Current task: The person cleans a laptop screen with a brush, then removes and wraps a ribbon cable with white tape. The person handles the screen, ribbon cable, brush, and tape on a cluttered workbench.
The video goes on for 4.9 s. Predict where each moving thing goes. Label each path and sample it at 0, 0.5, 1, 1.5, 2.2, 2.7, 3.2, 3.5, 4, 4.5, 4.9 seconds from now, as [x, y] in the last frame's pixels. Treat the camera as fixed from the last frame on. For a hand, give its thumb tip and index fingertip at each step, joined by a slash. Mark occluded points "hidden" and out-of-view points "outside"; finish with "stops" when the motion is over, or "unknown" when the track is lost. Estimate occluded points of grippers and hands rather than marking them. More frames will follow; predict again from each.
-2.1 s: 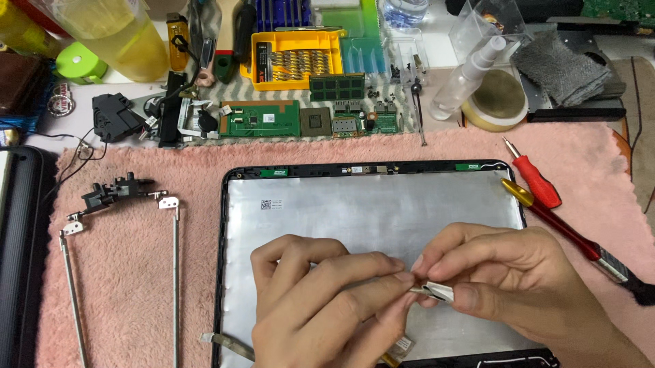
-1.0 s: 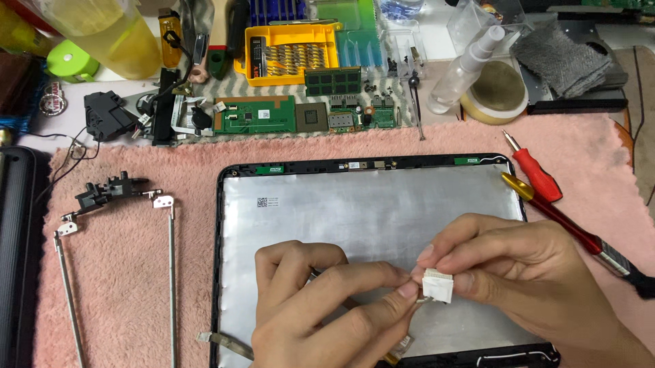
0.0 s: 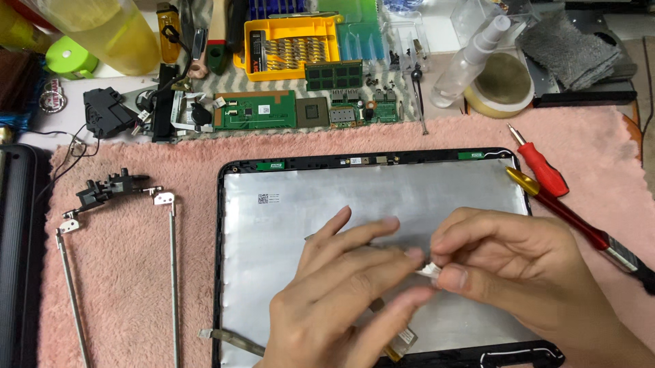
grey laptop display ribbon cable: [377, 305] [362, 293] [399, 329] [361, 281] [365, 272] [364, 275] [347, 241] [349, 243] [349, 247] [374, 257] [382, 293]
piece of white tape: [430, 270] [421, 267] [413, 263] [424, 274] [422, 272] [413, 267] [427, 269] [422, 272] [417, 269] [416, 292] [393, 235]
left hand: [429, 296]/[420, 262] [422, 285]/[411, 280] [411, 271]/[407, 278] [408, 280]/[416, 268] [401, 273]/[416, 273] [400, 259]/[416, 273] [438, 284]/[431, 272] [427, 289]/[427, 259] [416, 284]/[411, 260] [411, 297]/[416, 280] [385, 248]/[382, 228]
right hand: [442, 278]/[436, 255] [437, 271]/[439, 254] [423, 275]/[423, 249] [427, 283]/[421, 265] [427, 282]/[418, 270] [432, 278]/[421, 276] [432, 283]/[428, 287] [428, 279]/[430, 287] [428, 283]/[435, 294] [448, 311]/[439, 314] [435, 241]/[405, 241]

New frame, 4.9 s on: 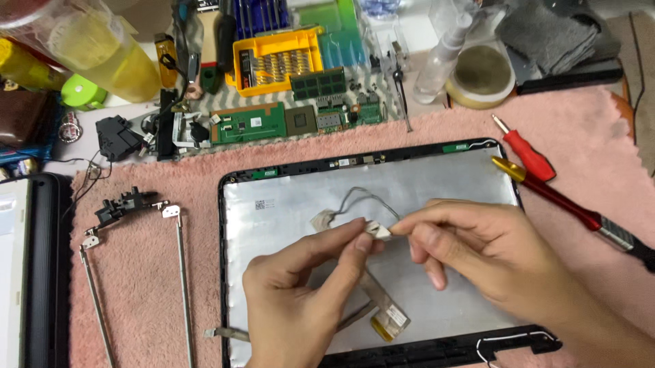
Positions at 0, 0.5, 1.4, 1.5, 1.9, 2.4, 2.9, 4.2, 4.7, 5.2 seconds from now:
grey laptop display ribbon cable: [370, 286] [378, 304] [373, 296] [371, 293] [368, 295] [382, 289] [376, 297] [380, 313] stops
piece of white tape: [378, 231] [389, 234] [395, 257] [394, 255] [394, 250] [394, 247] [392, 253] stops
left hand: [368, 243]/[366, 225] [385, 251]/[372, 228] [373, 259]/[324, 256] [369, 255]/[321, 249] [371, 251]/[325, 232] [381, 251]/[372, 246] [387, 271]/[387, 231] [382, 259]/[384, 237] [376, 257]/[387, 241] [372, 255]/[389, 242]
right hand: [418, 234]/[393, 236] [394, 256]/[392, 241] [406, 271]/[420, 273] [406, 266]/[414, 266] [401, 269]/[389, 244] [402, 258]/[406, 258] [405, 263]/[395, 253] [401, 261]/[402, 257] stops

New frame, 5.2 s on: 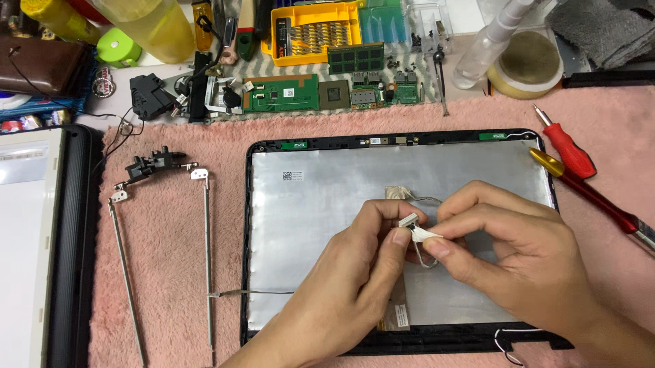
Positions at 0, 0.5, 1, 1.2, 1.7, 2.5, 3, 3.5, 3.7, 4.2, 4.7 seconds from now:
grey laptop display ribbon cable: [399, 291] [401, 292] [402, 283] [401, 280] [393, 283] [392, 298] [405, 289] [413, 287] [407, 303] [414, 287] [423, 282]
piece of white tape: [423, 235] [431, 233] [429, 236] [427, 236] [441, 230] [447, 249] [435, 238] [440, 244] [449, 257] [445, 250] [432, 244]
left hand: [404, 233]/[419, 223] [427, 249]/[440, 219] [422, 239]/[440, 221] [413, 236]/[434, 229] [405, 233]/[420, 232] [413, 235]/[416, 238] [403, 229]/[396, 239] [419, 246]/[419, 259] [423, 257]/[424, 270] [426, 246]/[420, 246] [426, 256]/[429, 236]
right hand: [429, 243]/[431, 239] [437, 245]/[438, 243] [431, 243]/[433, 241] [427, 245]/[425, 243] [451, 238]/[451, 238] [531, 315]/[467, 214] [459, 326]/[419, 220] [443, 252]/[439, 256] [456, 260]/[458, 272] [450, 257]/[450, 261] [437, 253]/[437, 256]

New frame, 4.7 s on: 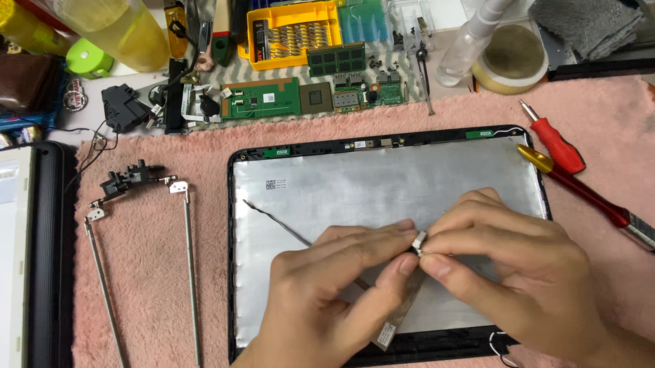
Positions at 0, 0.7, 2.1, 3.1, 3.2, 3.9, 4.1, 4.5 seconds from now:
grey laptop display ribbon cable: [411, 291] [387, 322] [390, 310] [403, 283] [406, 281] [406, 275] [388, 303] [400, 276]
piece of white tape: [420, 250] [407, 255] [405, 259] [413, 242] [416, 242] [419, 240] [406, 240] [425, 246]
left hand: [412, 266]/[415, 244] [401, 260]/[393, 262] [386, 264]/[390, 262] [368, 248]/[366, 244] [365, 248]/[365, 245] [454, 310]/[397, 221] [420, 249]/[386, 237] [402, 253]/[380, 204]
right hand: [425, 260]/[425, 262] [413, 270]/[409, 268] [412, 266]/[409, 264] [436, 249]/[428, 253] [438, 249]/[427, 251] [428, 245]/[413, 235] [418, 260]/[413, 248] [444, 251]/[438, 246]

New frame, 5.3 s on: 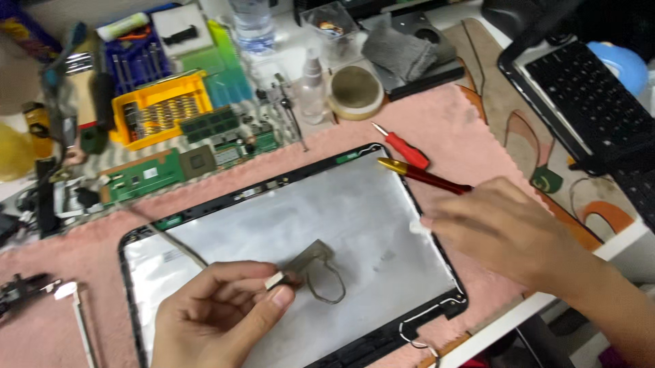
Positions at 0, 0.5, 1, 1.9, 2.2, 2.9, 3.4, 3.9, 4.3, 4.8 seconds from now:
grey laptop display ribbon cable: [299, 266] [295, 260] [299, 259] [282, 275] [290, 267] [296, 266] [264, 277] [260, 281] stops
piece of white tape: [419, 227] [438, 245] [417, 250] hidden hidden hidden hidden hidden hidden hidden
left hand: [288, 292]/[275, 272] [285, 294]/[269, 271] [293, 290]/[282, 267] [277, 302]/[270, 255] [272, 297]/[264, 260] [283, 279]/[301, 279] [292, 284]/[273, 314] [296, 294]/[258, 327] [290, 298]/[249, 339] [291, 307]/[238, 343]
right hand: [461, 237]/[428, 226] [473, 243]/[435, 236] [478, 229]/[421, 247] [284, 299]/[287, 270] [317, 275]/[310, 247] [321, 277]/[313, 259] [315, 289]/[309, 275] [317, 297]/[315, 289] [319, 302]/[306, 286] [316, 308]/[310, 296]

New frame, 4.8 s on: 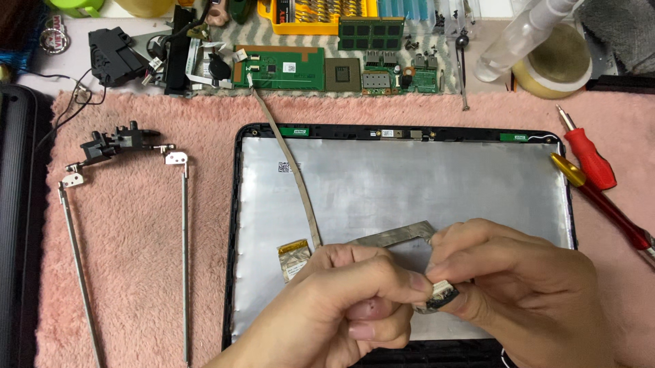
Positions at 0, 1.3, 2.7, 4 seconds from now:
grey laptop display ribbon cable: [381, 239] [377, 242] [421, 270] [425, 245]
left hand: [428, 288]/[353, 299] [429, 296]/[364, 309] [429, 267]/[426, 297] [424, 253]/[422, 262]
right hand: [441, 297]/[438, 281] [440, 298]/[434, 272] [450, 300]/[441, 305] [443, 283]/[436, 248]

